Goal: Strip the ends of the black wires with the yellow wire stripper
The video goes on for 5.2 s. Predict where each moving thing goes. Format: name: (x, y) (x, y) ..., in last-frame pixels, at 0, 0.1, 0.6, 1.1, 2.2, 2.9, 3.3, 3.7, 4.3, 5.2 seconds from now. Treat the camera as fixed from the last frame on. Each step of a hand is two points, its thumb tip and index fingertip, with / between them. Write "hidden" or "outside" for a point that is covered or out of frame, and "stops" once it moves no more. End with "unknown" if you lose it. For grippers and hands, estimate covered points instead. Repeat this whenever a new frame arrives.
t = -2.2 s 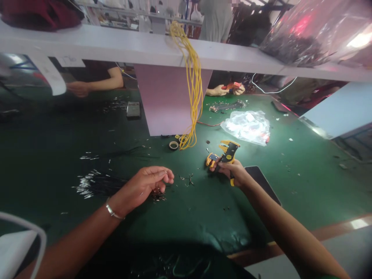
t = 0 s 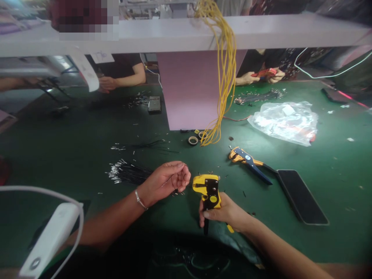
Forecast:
yellow and black wire stripper: (211, 195) (211, 196) (211, 197) (213, 197) (211, 198) (211, 201) (211, 200) (210, 193) (216, 188) (226, 175)
left hand: (185, 166)/(186, 174) (185, 166)/(186, 173) (185, 166)/(186, 174) (185, 167)/(187, 176) (186, 168)/(187, 176) (187, 173)/(184, 181) (186, 172)/(184, 180) (189, 172)/(187, 181) (185, 167)/(184, 175) (183, 164)/(184, 172)
right hand: (204, 216)/(202, 212) (202, 217)/(202, 213) (201, 217)/(203, 214) (200, 214)/(205, 212) (199, 216)/(203, 214) (202, 216)/(206, 216) (202, 216)/(206, 215) (202, 208)/(204, 210) (202, 201)/(203, 200) (213, 185)/(212, 181)

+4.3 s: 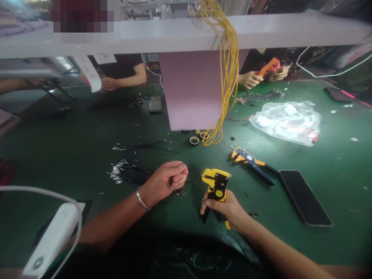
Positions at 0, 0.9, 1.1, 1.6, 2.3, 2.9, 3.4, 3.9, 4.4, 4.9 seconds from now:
yellow and black wire stripper: (218, 188) (228, 175) (239, 170) (220, 171) (212, 178) (211, 180) (211, 181) (232, 169) (239, 172) (255, 168)
thin black wire: (184, 177) (182, 177) (182, 177) (186, 172) (184, 171) (187, 175) (188, 175) (190, 175) (194, 177) (202, 175)
left hand: (187, 167)/(186, 175) (185, 164)/(186, 172) (184, 165)/(185, 173) (185, 169)/(187, 177) (188, 171)/(193, 181) (190, 173)/(194, 182) (189, 175)/(193, 183) (192, 176)/(195, 186) (195, 181)/(197, 189) (192, 177)/(193, 184)
right hand: (204, 202)/(205, 201) (214, 185)/(214, 181) (220, 178)/(221, 174) (203, 192)/(204, 181) (196, 191)/(196, 182) (195, 191)/(196, 188) (194, 192)/(197, 193) (208, 186)/(210, 178) (213, 181)/(217, 176) (228, 176)/(233, 170)

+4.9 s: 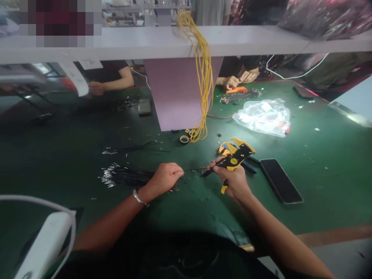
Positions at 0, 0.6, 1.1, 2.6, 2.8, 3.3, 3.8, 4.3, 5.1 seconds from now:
yellow and black wire stripper: (235, 159) (223, 164) (221, 168) (202, 183) (202, 183) (202, 183) (202, 183) (200, 188) (191, 195)
thin black wire: (191, 170) (197, 173) (187, 178) (165, 160) (166, 160) stops
left hand: (183, 173)/(184, 179) (187, 191)/(195, 183) (184, 180)/(184, 179) (172, 164)/(170, 166) (173, 166)/(171, 168) (173, 165)/(172, 167) (173, 163)/(173, 166) (171, 157)/(176, 160) (171, 160)/(179, 158)
right hand: (214, 168)/(218, 162) (206, 179)/(207, 172) (202, 183)/(203, 177) (192, 201)/(191, 198) (192, 200)/(191, 198) (190, 200)/(192, 197) (189, 200)/(193, 197) (191, 198)/(193, 197) (199, 205)/(196, 201)

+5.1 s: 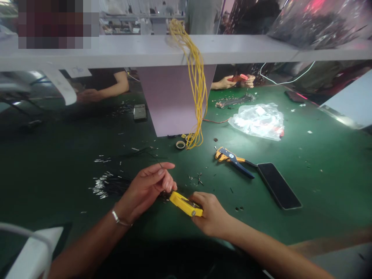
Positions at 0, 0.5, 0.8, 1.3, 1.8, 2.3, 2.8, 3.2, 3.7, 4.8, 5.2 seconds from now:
yellow and black wire stripper: (188, 205) (190, 205) (190, 205) (188, 205) (189, 217) (190, 214) (190, 205) (205, 185) (198, 192) (189, 202) (190, 201)
thin black wire: (163, 170) (163, 169) (163, 169) (163, 170) (167, 173) (168, 171) (162, 168) (162, 167) (161, 166) (158, 164) (158, 165)
left hand: (166, 170)/(175, 168) (164, 171)/(172, 166) (164, 168)/(171, 165) (167, 172)/(174, 171) (172, 177)/(176, 181) (170, 176)/(174, 179) (167, 172)/(171, 175) (167, 170)/(170, 171) (165, 170)/(170, 171) (164, 167)/(168, 168) (164, 167)/(168, 168)
right hand: (198, 216)/(193, 212) (194, 212)/(196, 211) (196, 214)/(198, 212) (195, 212)/(196, 211) (205, 208)/(197, 206) (197, 214)/(197, 215) (193, 211)/(197, 212) (192, 202)/(196, 202) (189, 217)/(189, 210) (180, 226)/(182, 221) (179, 225)/(184, 220)

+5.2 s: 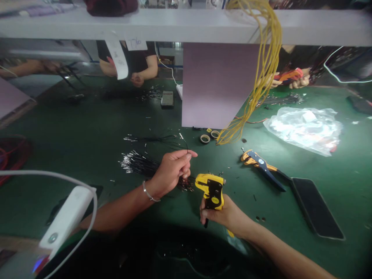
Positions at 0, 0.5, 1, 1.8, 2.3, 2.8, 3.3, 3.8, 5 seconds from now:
yellow and black wire stripper: (213, 195) (214, 197) (215, 197) (216, 188) (214, 185) (214, 183) (221, 189) (209, 196) (221, 198)
thin black wire: (188, 152) (189, 152) (190, 154) (193, 156) (196, 160) (189, 156) (184, 149) (183, 150) (189, 155)
left hand: (193, 156)/(196, 157) (195, 157)/(198, 158) (195, 158)/(198, 161) (196, 160)/(199, 163) (198, 166)/(203, 169) (191, 157)/(195, 160) (189, 152)/(193, 154) (189, 153)/(193, 154) (195, 158)/(199, 160)
right hand: (200, 214)/(204, 211) (199, 211)/(206, 211) (201, 210)/(210, 216) (205, 203)/(211, 210) (204, 197)/(211, 202) (211, 192)/(215, 196) (208, 204)/(210, 203) (197, 213)/(200, 212) (205, 212)/(221, 225)

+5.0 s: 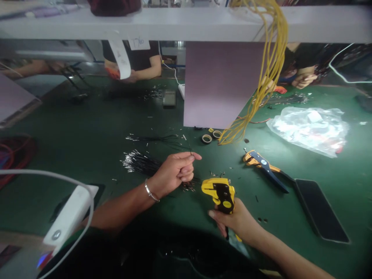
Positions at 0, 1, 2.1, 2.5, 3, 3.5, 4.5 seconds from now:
yellow and black wire stripper: (223, 198) (213, 198) (215, 199) (219, 200) (223, 204) (232, 200) (210, 197)
left hand: (196, 158)/(200, 159) (194, 156)/(198, 157) (195, 160)/(198, 160) (195, 162)/(200, 163) (198, 166)/(203, 169) (190, 156)/(194, 157) (193, 157)/(197, 158)
right hand: (206, 212)/(223, 226) (200, 221)/(202, 214) (199, 215)/(204, 215) (201, 213)/(210, 220) (206, 215)/(221, 233) (213, 211)/(218, 214) (198, 221)/(199, 213)

